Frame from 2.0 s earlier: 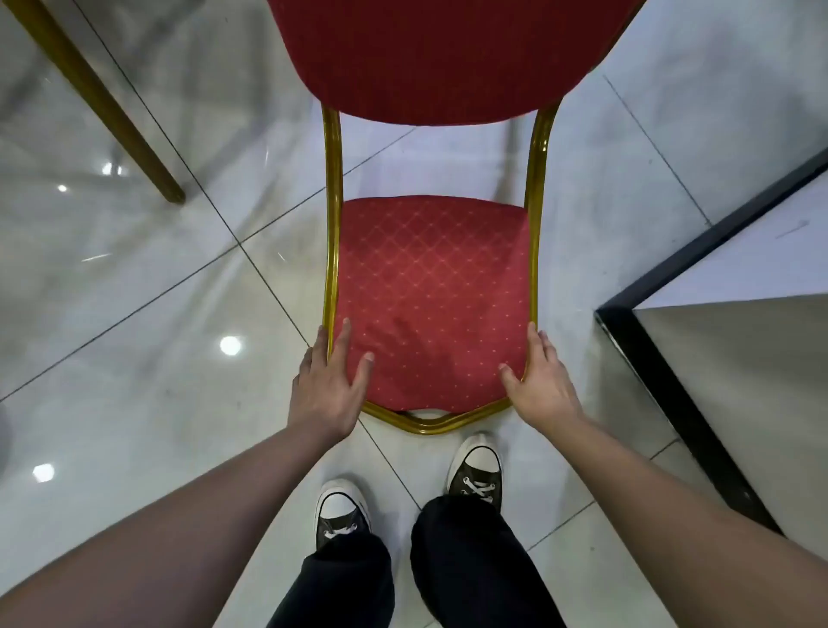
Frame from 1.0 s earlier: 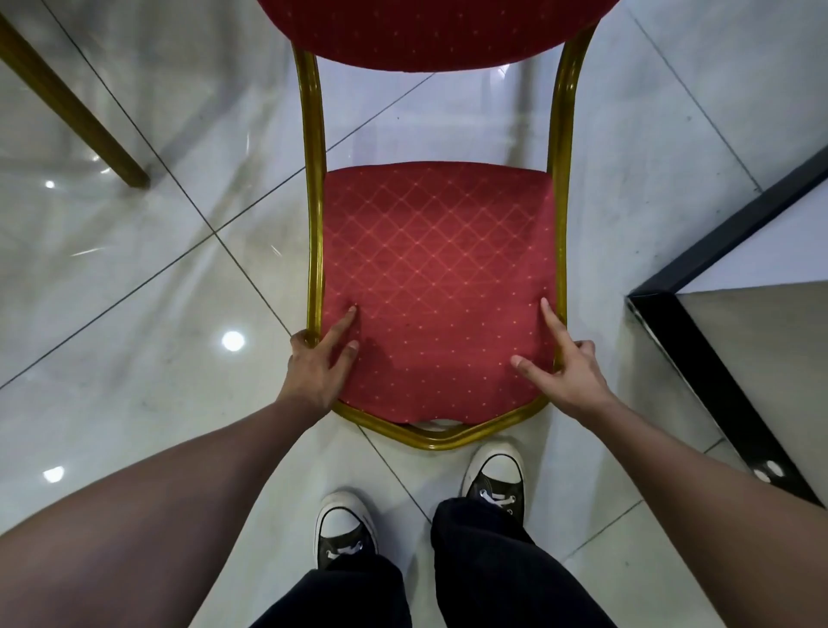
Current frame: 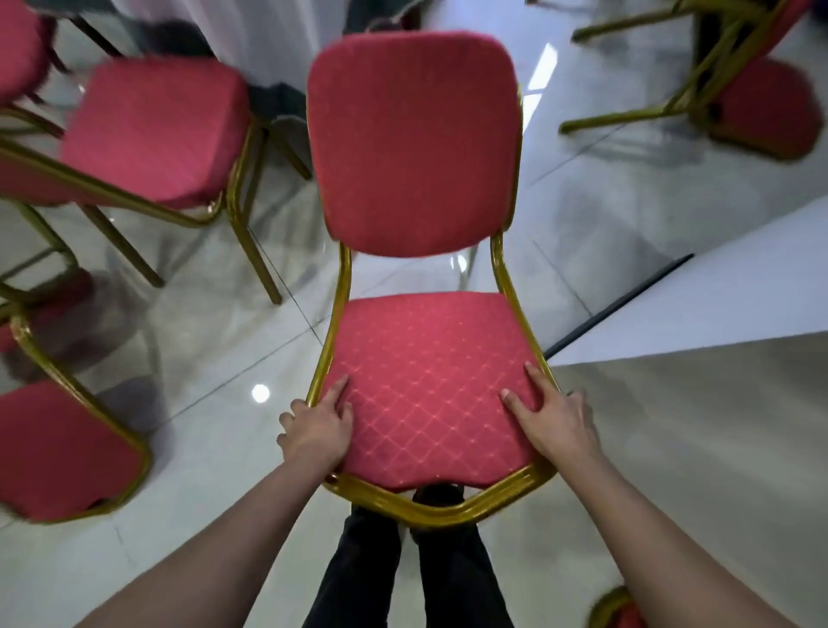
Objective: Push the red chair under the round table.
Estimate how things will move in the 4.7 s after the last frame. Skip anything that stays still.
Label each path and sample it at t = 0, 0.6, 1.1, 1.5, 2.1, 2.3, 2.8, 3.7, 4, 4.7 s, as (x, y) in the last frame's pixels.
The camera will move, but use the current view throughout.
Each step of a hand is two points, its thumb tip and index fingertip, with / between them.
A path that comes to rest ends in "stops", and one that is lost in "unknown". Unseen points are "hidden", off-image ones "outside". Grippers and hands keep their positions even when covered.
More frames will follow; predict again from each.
red chair with gold frame: (420, 240) (426, 189) (413, 99) (406, 72) (416, 67) (422, 57) (398, 32) outside (368, 25) (367, 23)
left hand: (350, 395)/(340, 372) (317, 293)/(325, 287) (282, 30)/(302, 55) outside outside outside outside outside outside outside
right hand: (502, 386)/(530, 362) (573, 236)/(570, 250) (570, 1)/(547, 67) outside outside outside outside outside outside outside

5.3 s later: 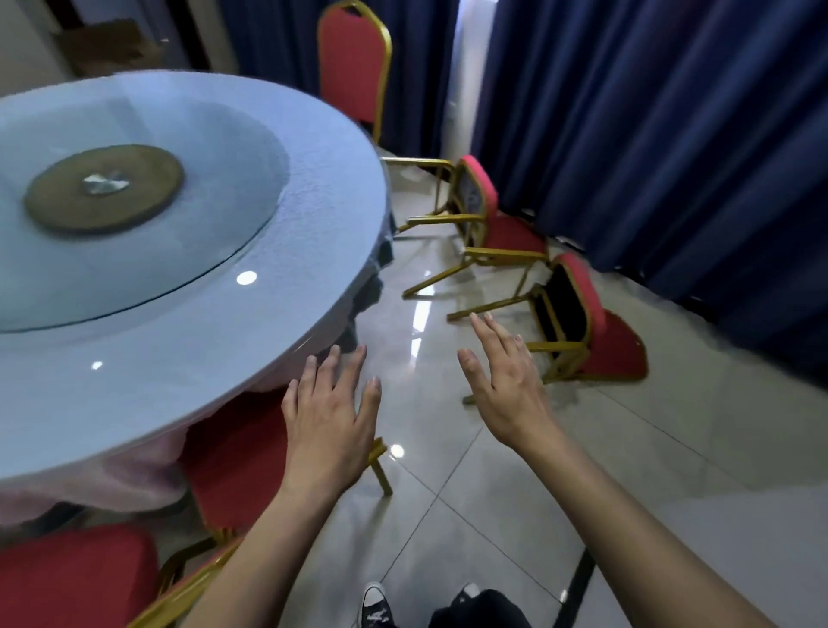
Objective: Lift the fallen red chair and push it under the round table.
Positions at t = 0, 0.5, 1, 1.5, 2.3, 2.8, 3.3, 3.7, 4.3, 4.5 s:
left hand: (378, 375)/(368, 338) (605, 293)/(589, 264) (750, 247)/(727, 227) (777, 181)/(758, 165) (815, 156)/(795, 143) outside/(803, 161) (794, 163)/(764, 153) (762, 161)/(731, 157) (738, 224)/(715, 229) (712, 258)/(691, 264)
right hand: (474, 349)/(482, 314) (682, 292)/(674, 274) (771, 267)/(775, 256) (800, 196)/(807, 188) outside outside/(825, 156) (796, 163)/(776, 151) (752, 159)/(729, 149) (709, 206)/(686, 201) (684, 237)/(663, 233)

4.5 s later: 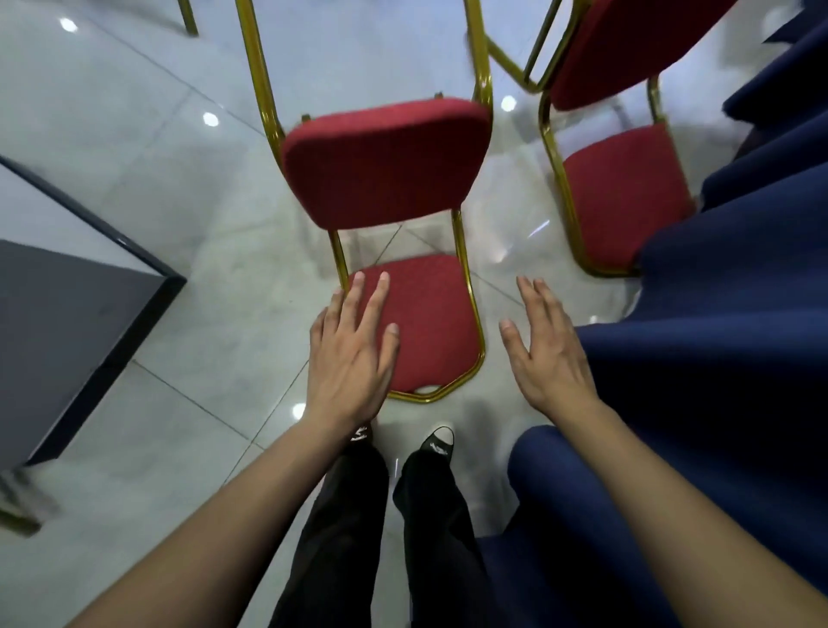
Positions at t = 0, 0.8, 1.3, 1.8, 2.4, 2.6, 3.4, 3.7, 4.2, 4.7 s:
red chair with gold frame: (392, 207) (392, 207) (397, 257) (383, 227) (372, 161) (366, 129) outside outside outside outside
left hand: (393, 322)/(381, 273) (392, 348)/(379, 326) (390, 350)/(375, 328) (367, 349)/(346, 327) (347, 337)/(328, 325) (328, 308)/(316, 296) outside outside outside outside
right hand: (505, 317)/(523, 273) (451, 344)/(464, 314) (446, 346)/(462, 316) (446, 341)/(460, 319) (501, 299)/(508, 301) (515, 251)/(512, 270) outside outside outside outside

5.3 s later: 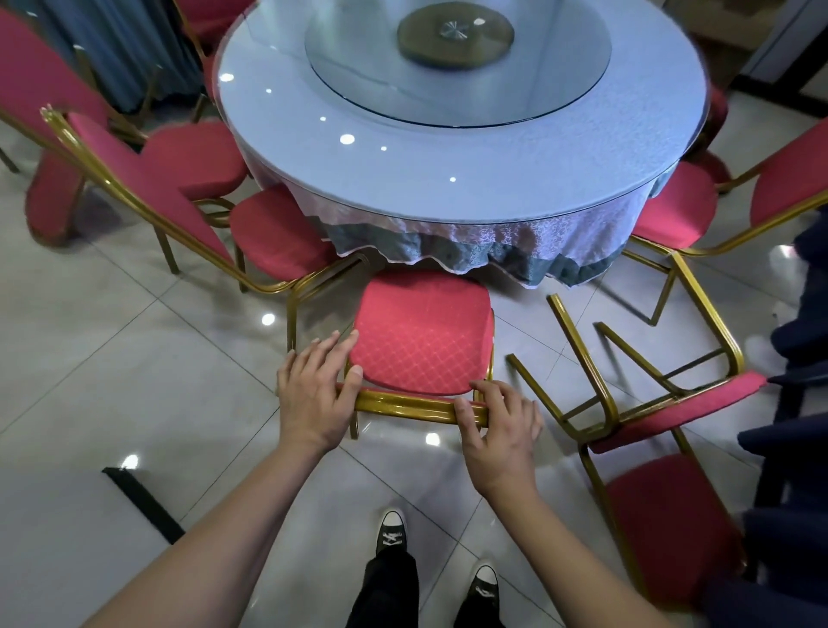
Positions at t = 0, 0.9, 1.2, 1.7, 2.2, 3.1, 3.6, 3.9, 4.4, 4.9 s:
red chair with gold frame: (422, 365) (419, 328) (418, 331) (412, 319) stops
left hand: (353, 360)/(354, 331) (343, 269)/(349, 252) (336, 278)/(342, 256) (406, 317)/(409, 288) (637, 453)/(618, 397) outside outside outside/(813, 497) (720, 533)/(699, 504) (669, 538)/(648, 516)
right hand: (462, 395)/(469, 384) (442, 296)/(458, 298) (434, 311)/(452, 307) (482, 343)/(507, 307) (759, 501)/(769, 444) outside outside outside (753, 506)/(756, 488) (706, 521)/(719, 493)

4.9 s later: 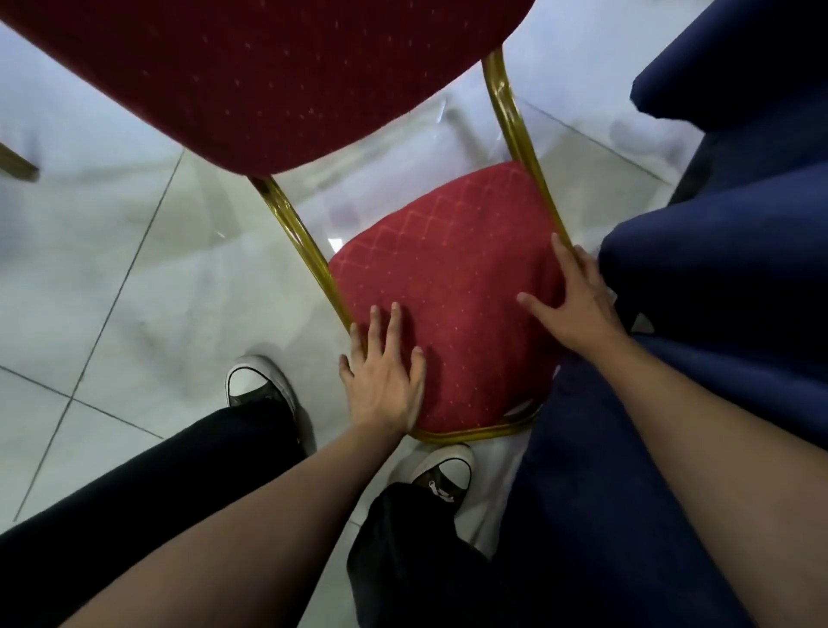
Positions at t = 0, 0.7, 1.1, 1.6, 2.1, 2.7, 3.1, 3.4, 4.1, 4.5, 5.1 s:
red chair with gold frame: (369, 117) (358, 128) (315, 57) outside hidden hidden hidden hidden hidden hidden hidden
left hand: (418, 343)/(390, 304) (414, 350)/(377, 309) (356, 362)/(303, 317) (69, 475)/(22, 375) unknown
right hand: (518, 294)/(558, 233) (520, 310)/(547, 248) (525, 314)/(562, 243) (635, 303)/(689, 131) unknown

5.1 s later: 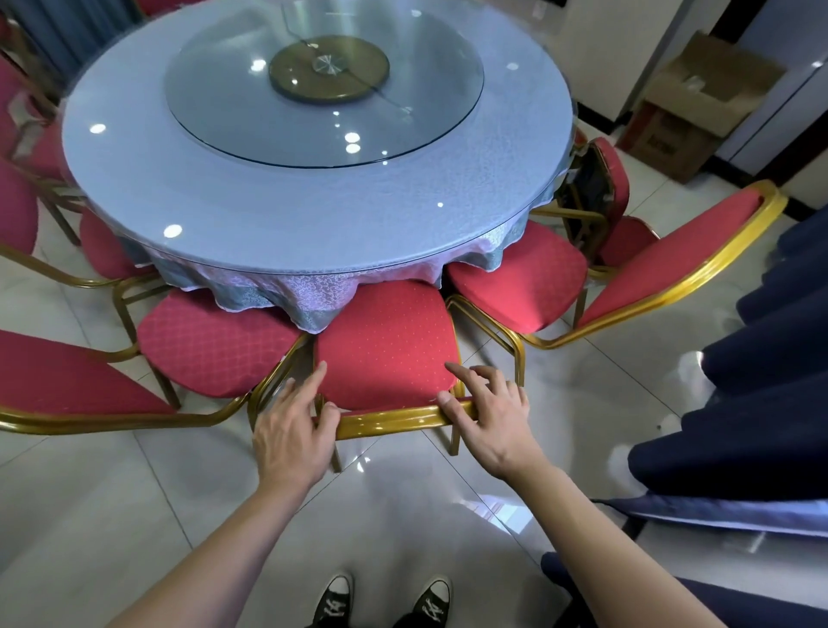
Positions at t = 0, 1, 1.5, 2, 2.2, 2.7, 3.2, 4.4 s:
red chair with gold frame: (388, 382) (383, 359) (373, 355) stops
left hand: (328, 402)/(325, 364) (311, 344)/(307, 319) (356, 301)/(359, 275) (482, 273)/(483, 246) (536, 264)/(534, 238) (698, 217)/(669, 196) (815, 172)/(782, 154) (706, 187)/(674, 182)
right hand: (444, 389)/(446, 362) (420, 352)/(430, 327) (451, 305)/(460, 274) (562, 286)/(576, 254) (620, 279)/(632, 247) (778, 210)/(773, 187) outside (771, 154)/(749, 149)

